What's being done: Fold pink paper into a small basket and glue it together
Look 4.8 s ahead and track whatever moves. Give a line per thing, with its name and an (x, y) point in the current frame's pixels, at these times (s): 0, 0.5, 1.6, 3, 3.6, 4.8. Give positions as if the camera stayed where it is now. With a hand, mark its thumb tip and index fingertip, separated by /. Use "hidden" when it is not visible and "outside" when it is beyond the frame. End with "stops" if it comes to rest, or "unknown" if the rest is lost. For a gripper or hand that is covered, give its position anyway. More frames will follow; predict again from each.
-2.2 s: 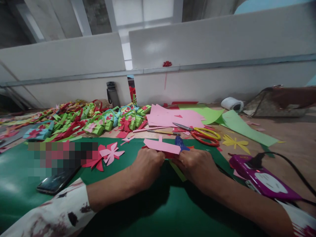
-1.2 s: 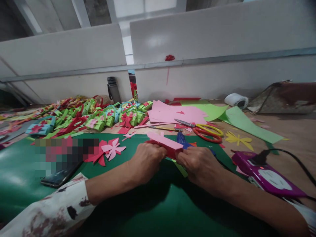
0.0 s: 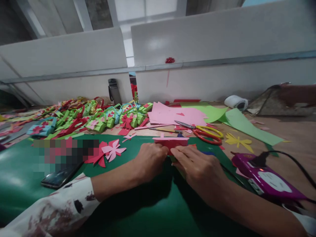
folded pink paper basket: (171, 144) (177, 139) (187, 141) (180, 143) (178, 143) (182, 143)
left hand: (161, 155)/(162, 160) (170, 156)/(171, 150) (167, 150)/(168, 142) (172, 154)/(169, 156) (171, 154)/(166, 150) (173, 159)/(171, 154)
right hand: (178, 158)/(172, 155) (188, 149)/(185, 159) (182, 148)/(180, 152) (176, 154)/(174, 160) (176, 151)/(172, 154) (177, 153)/(180, 163)

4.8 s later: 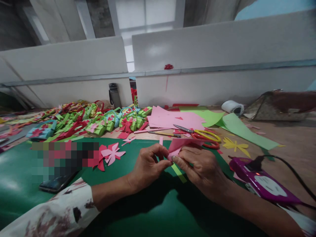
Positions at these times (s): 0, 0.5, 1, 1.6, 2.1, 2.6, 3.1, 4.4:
folded pink paper basket: (180, 147) (180, 147) (178, 145) (180, 141) (176, 146) (177, 149) (177, 149) (168, 138)
left hand: (172, 162)/(169, 158) (171, 159)/(172, 165) (151, 132)/(148, 146) (153, 139)/(151, 147) (171, 155)/(172, 153) (172, 159)/(174, 156) (172, 159)/(173, 159) (156, 145)/(155, 146)
right hand: (175, 156)/(178, 167) (172, 158)/(175, 162) (173, 152)/(175, 158) (178, 146)/(180, 154) (172, 153)/(169, 153) (174, 153)/(173, 160) (175, 153)/(174, 161) (184, 137)/(181, 137)

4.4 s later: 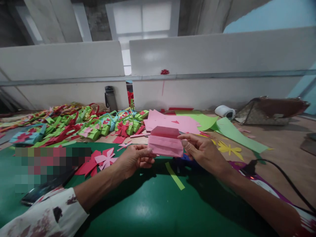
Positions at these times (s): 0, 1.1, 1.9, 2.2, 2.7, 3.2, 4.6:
folded pink paper basket: (165, 143) (169, 150) (162, 150) (160, 151) (161, 155) (160, 153) (164, 150)
left hand: (153, 150)/(151, 151) (150, 144)/(148, 142) (149, 159)/(155, 164) (155, 163)/(157, 170) (144, 164)/(146, 171) (144, 161)/(149, 164) (141, 159)/(153, 159)
right hand: (181, 141)/(178, 141) (180, 150)/(189, 158) (171, 162)/(176, 171) (168, 162)/(175, 172) (177, 163)/(178, 174) (172, 166)/(174, 173) (187, 153)/(180, 158)

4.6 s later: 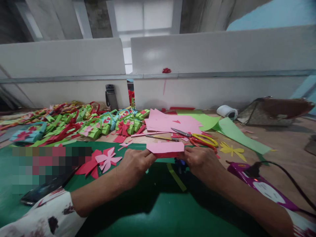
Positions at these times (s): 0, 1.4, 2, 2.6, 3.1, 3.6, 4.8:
folded pink paper basket: (166, 150) (167, 149) (165, 152) (160, 153) (161, 156) (157, 156) (161, 149)
left hand: (143, 160)/(155, 160) (142, 156)/(154, 153) (153, 157)/(155, 164) (141, 133)/(141, 130) (152, 149)/(155, 142) (154, 150)/(154, 148) (155, 150)/(158, 154)
right hand: (190, 154)/(182, 159) (188, 156)/(180, 158) (177, 158)/(176, 162) (173, 161)/(183, 172) (174, 167)/(184, 176) (175, 158)/(175, 146) (181, 154)/(171, 149)

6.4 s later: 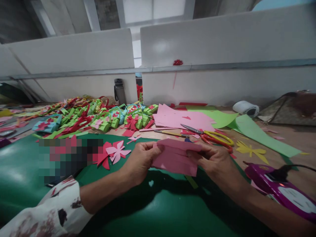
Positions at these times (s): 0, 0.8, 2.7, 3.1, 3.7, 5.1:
folded pink paper basket: (177, 157) (174, 159) (174, 154) (174, 154) (174, 154) (171, 155)
blue hot glue gun: (188, 140) (188, 140) (213, 129) (212, 127) (226, 124) (221, 134)
long pink paper strip: (154, 129) (154, 129) (154, 129) (164, 128) (156, 124) (169, 132)
left hand: (168, 145)/(164, 153) (167, 150)/(167, 146) (160, 128)/(160, 136) (160, 131)/(157, 127) (155, 132)/(153, 133) (178, 167)/(182, 154)
right hand: (186, 151)/(180, 150) (190, 163)/(183, 163) (220, 134)/(216, 138) (208, 135)/(213, 150) (218, 129)/(218, 146) (212, 142)/(216, 159)

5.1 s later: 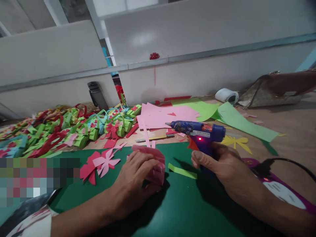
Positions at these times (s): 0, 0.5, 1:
folded pink paper basket: (152, 165) (152, 175) (148, 166)
blue hot glue gun: (200, 134) (193, 140) (198, 136)
long pink paper strip: (147, 140) (145, 146) hidden
left hand: (159, 180)/(161, 166) (141, 171)/(154, 162) (150, 147)/(157, 142)
right hand: (191, 148)/(197, 165) (184, 156)/(189, 164) (189, 151)/(195, 167)

